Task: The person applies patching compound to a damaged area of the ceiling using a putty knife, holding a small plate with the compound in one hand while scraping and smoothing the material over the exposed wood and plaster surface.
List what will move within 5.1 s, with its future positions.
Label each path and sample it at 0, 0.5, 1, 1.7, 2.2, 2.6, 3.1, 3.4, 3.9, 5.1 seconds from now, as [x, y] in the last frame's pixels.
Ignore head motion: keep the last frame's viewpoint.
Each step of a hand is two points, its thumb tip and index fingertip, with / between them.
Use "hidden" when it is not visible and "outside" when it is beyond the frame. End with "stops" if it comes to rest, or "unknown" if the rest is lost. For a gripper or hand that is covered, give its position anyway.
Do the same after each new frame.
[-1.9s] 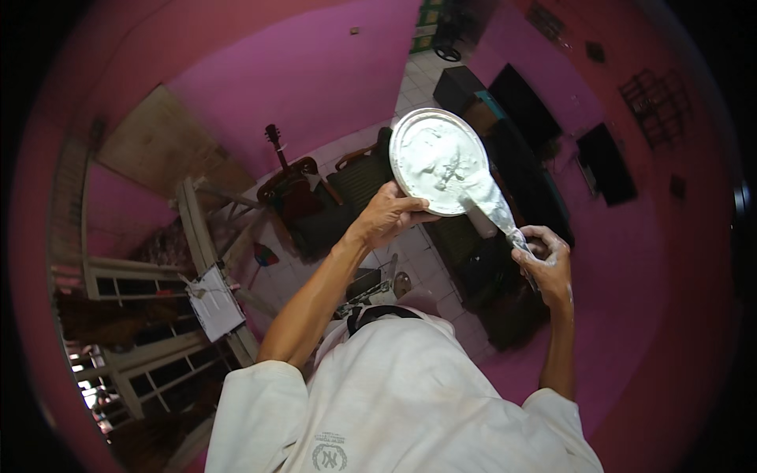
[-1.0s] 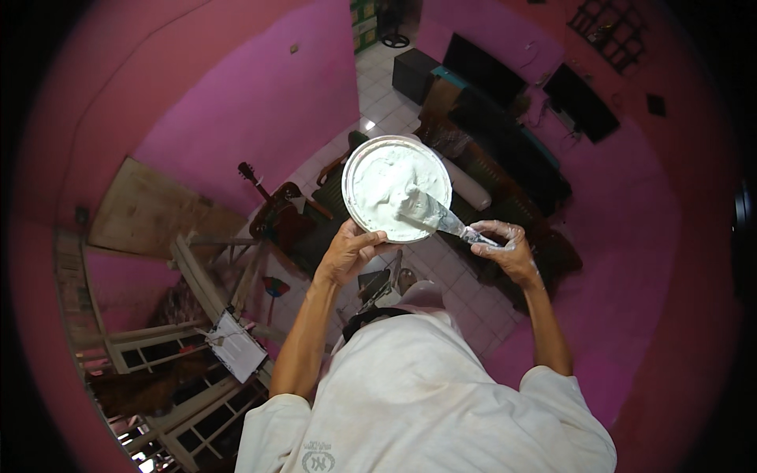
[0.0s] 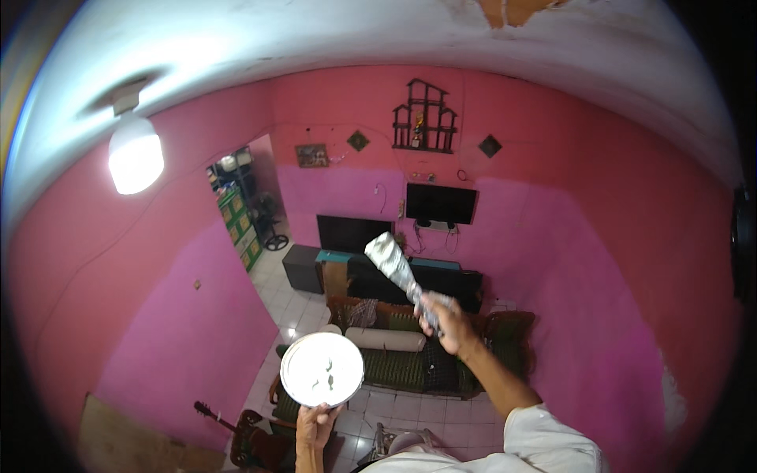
round white plate of compound: [322, 370] [326, 372] [340, 382] [339, 389] [333, 406] [336, 406] [344, 388] [418, 295] [392, 323] [345, 393]
metal putty knife: [408, 284] [498, 54] [495, 22] [482, 36] [495, 33] [481, 56] [483, 31] [486, 58] [499, 67] [478, 61]
left hand: [326, 405]/[320, 385] [325, 400]/[322, 389] [347, 415]/[339, 400] [346, 423]/[338, 407] [341, 438]/[335, 421] [342, 436]/[336, 421] [353, 416]/[345, 399] [416, 326]/[412, 308] [387, 361]/[382, 341] [349, 426]/[342, 410]
right hand: [425, 301]/[419, 307] [503, 53]/[497, 52] [505, 23]/[496, 22] [487, 37]/[483, 38] [508, 39]/[499, 37] [487, 57]/[483, 58] [496, 33]/[488, 33] [511, 63]/[491, 66] [505, 67]/[501, 69] [484, 60]/[480, 61]

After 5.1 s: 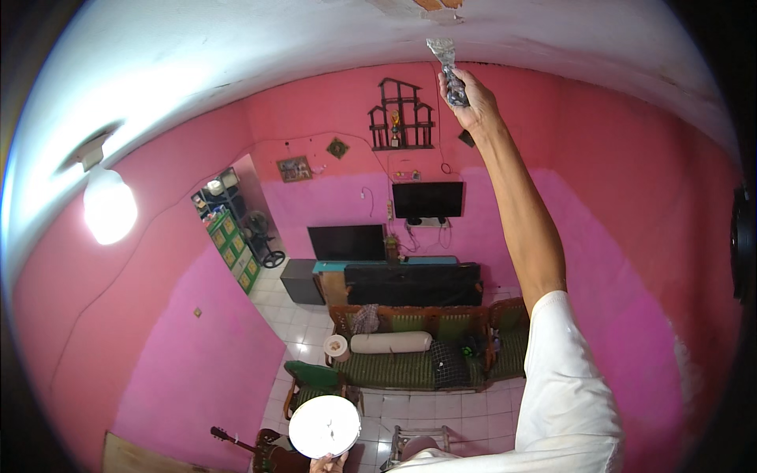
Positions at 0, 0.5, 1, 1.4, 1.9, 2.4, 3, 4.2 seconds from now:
round white plate of compound: [324, 427] [318, 431] [334, 424] [434, 256] [407, 297] [307, 444] [307, 453] [294, 427]
metal putty knife: [448, 71] [450, 47] [473, 48] [492, 65] [489, 160] [463, 52] [467, 73] [412, 61]
left hand: [331, 459]/[323, 442] [326, 464]/[318, 447] [340, 453]/[331, 436] [425, 276]/[432, 266] [396, 334]/[397, 314] [313, 471]/[310, 459] outside/[313, 471] [302, 460]/[299, 450]
right hand: [455, 69]/[451, 71] [461, 48]/[455, 49] [481, 47]/[479, 49] [501, 60]/[482, 62] [498, 164]/[490, 166] [465, 51]/[461, 53] [473, 76]/[465, 78] [402, 63]/[407, 59]

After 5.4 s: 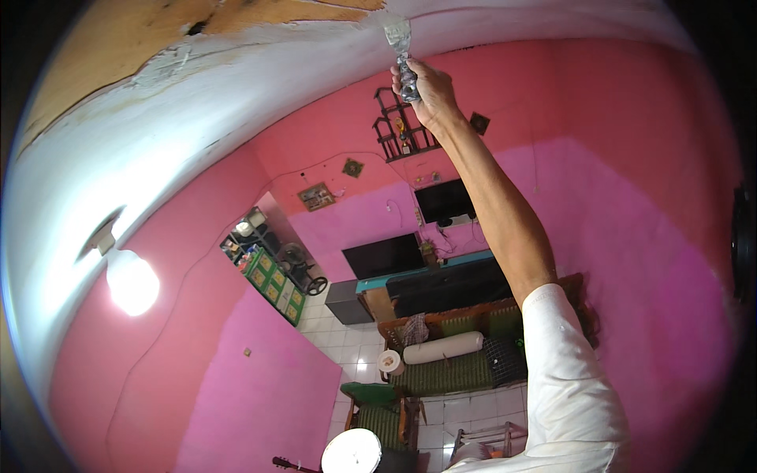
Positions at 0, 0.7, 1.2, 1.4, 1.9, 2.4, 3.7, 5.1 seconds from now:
round white plate of compound: [351, 454] [344, 471] [353, 438] [376, 381] [356, 411] [363, 413] [332, 437] [361, 415]
metal putty knife: [402, 57] [375, 76] [313, 234] [362, 347] [427, 359] [415, 375] [385, 426] [399, 402]
left hand: outside outside [354, 464]/[353, 449] [379, 418]/[378, 402] [362, 440]/[360, 425] [380, 446]/[369, 432] [360, 463]/[352, 451] [370, 443]/[366, 432]
right hand: [410, 60]/[400, 62] [384, 75]/[374, 78] [344, 242]/[325, 250] [385, 350]/[375, 353] [434, 369]/[431, 368] [432, 388]/[427, 371] [406, 427]/[396, 413] [424, 396]/[409, 393]

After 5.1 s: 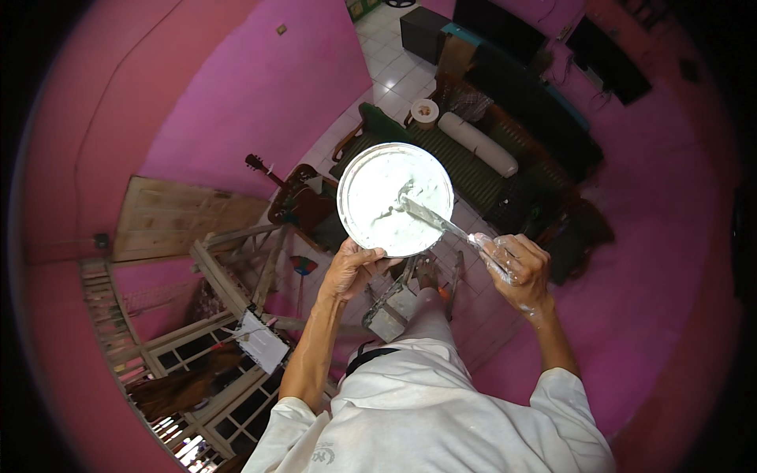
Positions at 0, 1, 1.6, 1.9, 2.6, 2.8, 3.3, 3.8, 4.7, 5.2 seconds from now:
round white plate of compound: [395, 200] [408, 205] [400, 200] [398, 199] [386, 212] [375, 220] [363, 231] [373, 236] stops
metal putty knife: [461, 234] [483, 251] [504, 242] [506, 240] [499, 222] [632, 181] hidden hidden hidden hidden
left hand: [382, 250]/[384, 224] [387, 258]/[393, 223] [391, 258]/[390, 220] [390, 256]/[391, 220] [376, 269]/[377, 227] [365, 267]/[366, 236] [354, 276]/[355, 248] [362, 285]/[366, 252] stops
right hand: [492, 253]/[484, 238] [491, 276]/[498, 254] [510, 272]/[522, 255] [510, 269]/[523, 256] [493, 261]/[496, 244] [619, 220]/[610, 209] unknown

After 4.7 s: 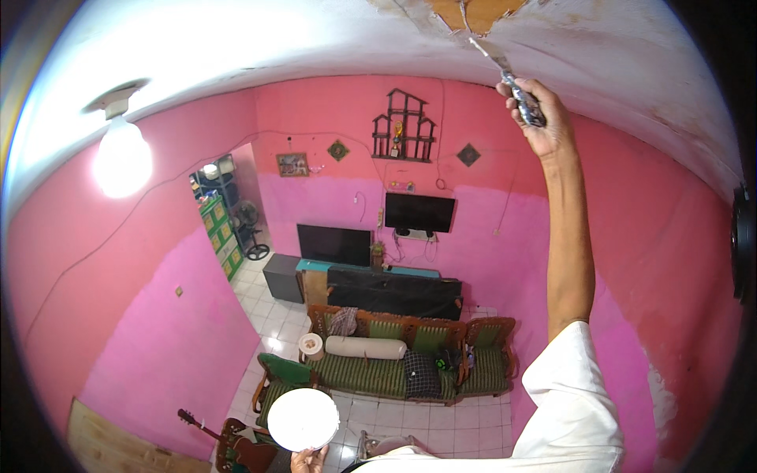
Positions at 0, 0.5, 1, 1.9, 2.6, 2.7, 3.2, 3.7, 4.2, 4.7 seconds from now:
metal putty knife: [510, 80] [515, 38] [486, 89] [518, 88] [494, 49] [500, 40] [484, 89] [487, 73] [509, 66] [505, 96]
right hand: [522, 83]/[512, 82] [530, 30]/[521, 32] [491, 91]/[483, 92] [528, 93]/[516, 92] [501, 42]/[494, 44] [508, 34]/[504, 35] [486, 90]/[482, 92] [490, 73]/[487, 75] [515, 65]/[509, 66] [509, 99]/[503, 101]

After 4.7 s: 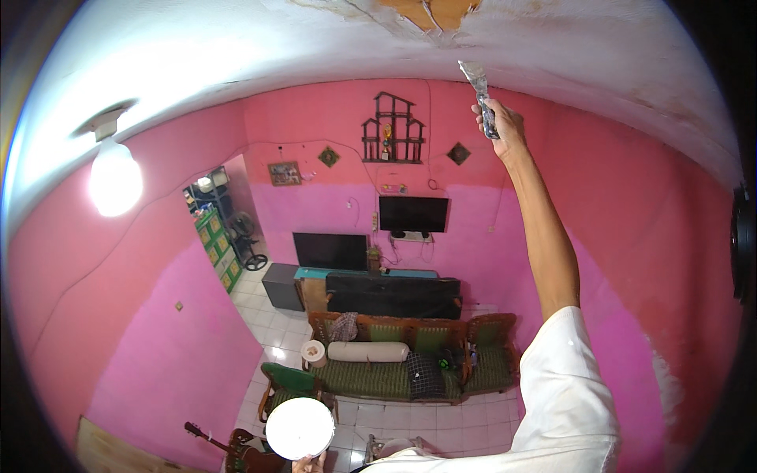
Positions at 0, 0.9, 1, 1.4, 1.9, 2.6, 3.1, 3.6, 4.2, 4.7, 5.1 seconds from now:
round white plate of compound: [299, 428] [365, 352] [375, 333] [372, 320] [368, 327] [362, 332] [356, 336] [349, 334] [346, 345] [332, 364] [336, 366]
metal putty knife: [481, 97] [489, 107] [473, 147] [425, 290] [428, 309] [421, 337] [437, 330] [431, 340] [485, 158] [481, 93] [491, 95]
left hand: [310, 459]/[303, 444] [363, 387]/[361, 368] [375, 369]/[372, 348] [378, 355]/[371, 337] [378, 357]/[367, 344] [378, 357]/[364, 346] [370, 360]/[358, 351] [364, 361]/[351, 350] [354, 376]/[340, 367] [344, 392]/[333, 382] [348, 395]/[336, 383]
right hand: [486, 99]/[480, 102] [500, 111]/[489, 114] [489, 154]/[474, 157] [441, 289]/[422, 303] [440, 308]/[426, 318] [437, 344]/[430, 336] [448, 340]/[444, 332] [441, 343]/[436, 349] [486, 162]/[482, 165] [481, 94]/[478, 94] [494, 95]/[488, 97]

